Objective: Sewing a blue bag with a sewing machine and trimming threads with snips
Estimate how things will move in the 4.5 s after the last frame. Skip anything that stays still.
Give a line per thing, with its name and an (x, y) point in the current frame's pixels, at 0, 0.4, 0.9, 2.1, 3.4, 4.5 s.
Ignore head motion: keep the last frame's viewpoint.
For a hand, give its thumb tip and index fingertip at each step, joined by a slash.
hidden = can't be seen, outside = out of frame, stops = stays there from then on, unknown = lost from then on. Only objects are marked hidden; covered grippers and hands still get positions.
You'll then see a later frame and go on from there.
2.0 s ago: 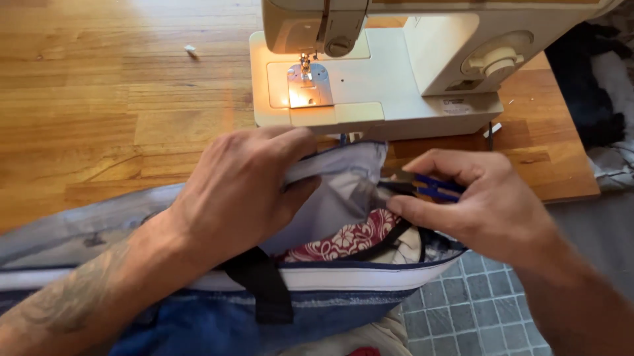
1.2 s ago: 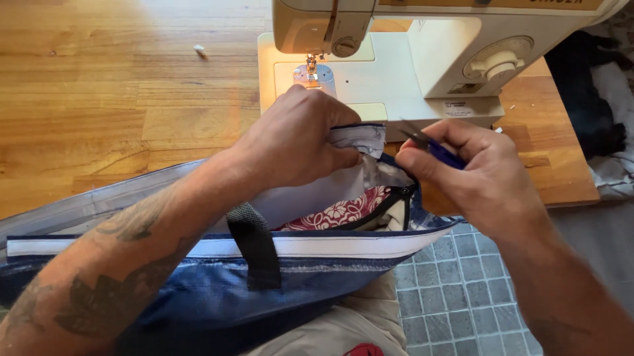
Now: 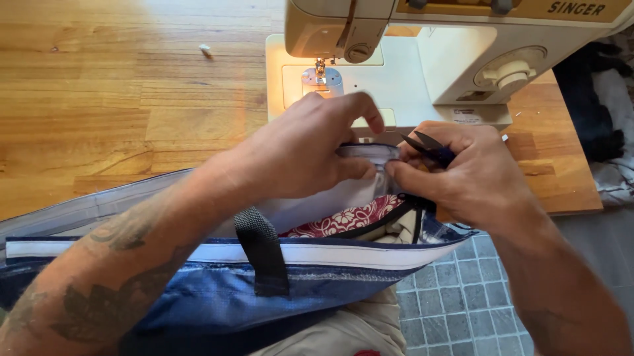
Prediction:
blue bag with black straps: (253, 257) (285, 257) (234, 246) (258, 239) (208, 263) (270, 261)
blue-handled thread snips: (433, 150) (449, 175) (461, 264) (474, 218) (442, 229) (439, 202)
left hand: (361, 167)/(371, 130) (355, 169)/(343, 178) (360, 225)/(340, 248) (405, 218)/(408, 208) (380, 224)/(381, 195) (399, 204)/(403, 180)
right hand: (389, 168)/(401, 168) (399, 188)/(405, 179) (417, 244)/(423, 229) (402, 229)/(415, 204) (398, 214)/(408, 216) (389, 196)/(394, 194)

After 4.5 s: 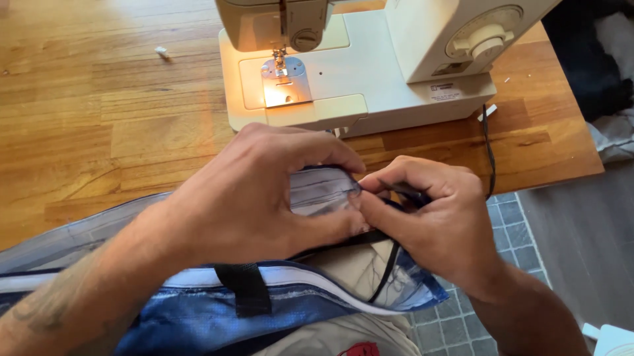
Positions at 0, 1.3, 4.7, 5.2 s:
blue bag with black straps: (223, 285) (219, 282) (336, 268) (351, 256)
blue-handled thread snips: (408, 197) (415, 206) hidden (490, 311)
left hand: (355, 210)/(360, 180) (366, 219)/(363, 186) unknown
right hand: (355, 195)/(360, 192) (355, 210)/(365, 213) (422, 298)/(426, 289) (454, 288)/(434, 285)

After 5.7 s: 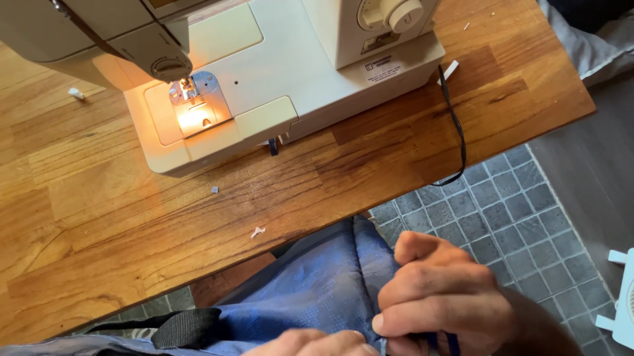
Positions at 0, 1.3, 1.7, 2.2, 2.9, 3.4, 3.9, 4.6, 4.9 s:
blue bag with black straps: (282, 307) outside outside outside outside outside outside outside (155, 344)
blue-handled thread snips: (441, 342) (398, 261) (389, 228) (389, 242) (409, 261) (389, 249) (369, 243) (348, 203) (334, 190)
left hand: (381, 334)/outside (331, 245)/(292, 276) (327, 249)/(304, 258) (324, 246)/(294, 263) (306, 233)/(305, 248) (300, 237)/(302, 246) (289, 245)/(289, 230) (249, 206)/(255, 219) (240, 190)/(243, 208)
right hand: (383, 332)/(377, 323) (352, 264)/(351, 266) (340, 253)/(337, 252) (326, 254)/(337, 261) (350, 265)/(339, 263) (328, 264)/(327, 249) (306, 248)/(310, 251) (289, 225)/(294, 225) (283, 214)/(289, 202)

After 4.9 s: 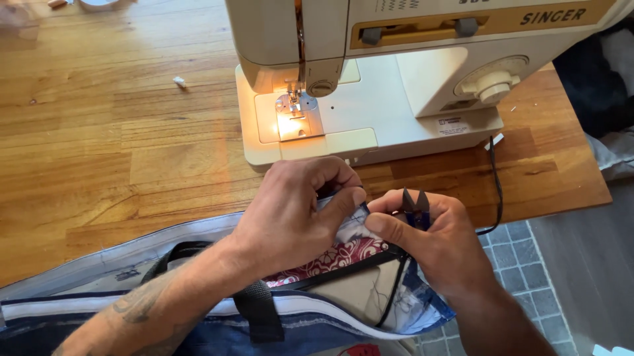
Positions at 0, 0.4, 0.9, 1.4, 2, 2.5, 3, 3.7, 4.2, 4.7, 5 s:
blue bag with black straps: (248, 305) (245, 297) (236, 286) (174, 244) (168, 183) (183, 191) (188, 197) (189, 198) (203, 199) (190, 196) (184, 181)
blue-handled thread snips: (416, 211) (415, 201) (412, 186) (341, 135) (317, 163) (308, 176) (307, 182) (308, 183) (308, 182) (307, 176) (328, 154)
left hand: (361, 190)/(353, 205) (363, 186)/(358, 200) (170, 240)/(158, 256) (29, 146)/outside (238, 100)/(241, 99) (275, 103)/(255, 115) (283, 104)/(252, 105) (248, 104)/(240, 111) (215, 118)/(222, 122) (276, 111)/(271, 108) (289, 105)/(270, 105)
right hand: (367, 221)/(370, 213) (364, 210)/(368, 211) (358, 195)/(363, 197) (307, 142)/(313, 149) (308, 144)/(308, 136) (323, 179)/(303, 143) (328, 187)/(307, 151) (332, 189)/(309, 156) (334, 188)/(307, 155) (324, 174)/(304, 145) (314, 142)/(319, 138)

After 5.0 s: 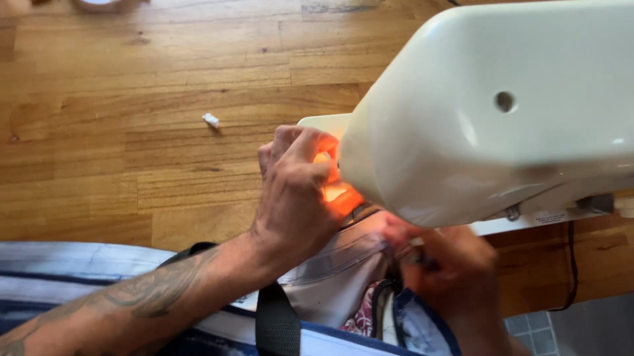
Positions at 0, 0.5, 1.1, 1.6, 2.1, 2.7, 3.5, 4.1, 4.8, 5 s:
blue bag with black straps: (253, 311) (250, 319) (246, 318) (253, 311) (252, 308) (252, 308) (252, 308) (252, 308) (254, 308) (296, 302)
blue-handled thread snips: (416, 253) (433, 223) (409, 241) (387, 257) (384, 262) (380, 262) (368, 258) (366, 243) (472, 258) (474, 259)
left hand: (370, 189)/(345, 185) (376, 188)/(344, 189) (345, 187)/(327, 191) (333, 207)/(316, 207) (345, 183)/(320, 197) (302, 186)/(312, 193) (300, 195)/(321, 183) (303, 159)/(313, 159) (313, 137)/(305, 145) (296, 193)/(287, 205)
right hand: (394, 231)/(403, 230) (411, 208)/(406, 215) (419, 217)/(425, 225) (393, 241)/(379, 221) (396, 240)/(362, 205) (383, 238)/(359, 205) (393, 262)/(368, 219) (394, 253)/(373, 219) (425, 255)/(405, 250) (431, 259)/(403, 257)

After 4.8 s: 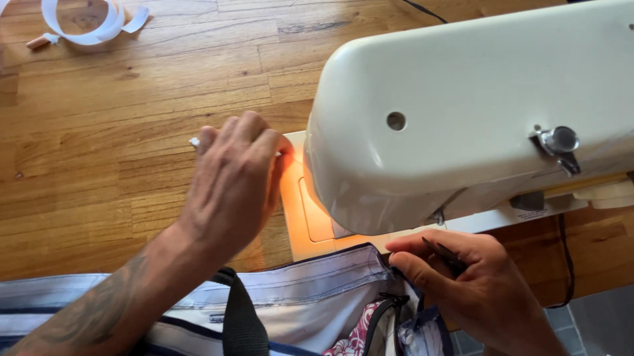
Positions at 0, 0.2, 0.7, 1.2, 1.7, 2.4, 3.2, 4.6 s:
blue bag with black straps: (233, 318) (274, 311) (294, 329) (295, 332) (305, 332) (286, 337) (240, 343) (164, 251)
blue-handled thread snips: (446, 257) (447, 258) (445, 263) (436, 271) (464, 287) (437, 250) (402, 199) hidden
left hand: (284, 150)/(278, 159) (270, 205)/(262, 217) (383, 257)/(370, 236) (398, 259)/(387, 230) (372, 248)/(343, 261) (352, 238)/(329, 258) unknown
right hand: (399, 257)/(383, 253) (405, 261)/(381, 260) (398, 278)/(383, 269) (387, 271)/(385, 271) (417, 261)/(395, 255) (407, 290)/(370, 259) (385, 243)/(367, 230) (416, 269)/(372, 255)

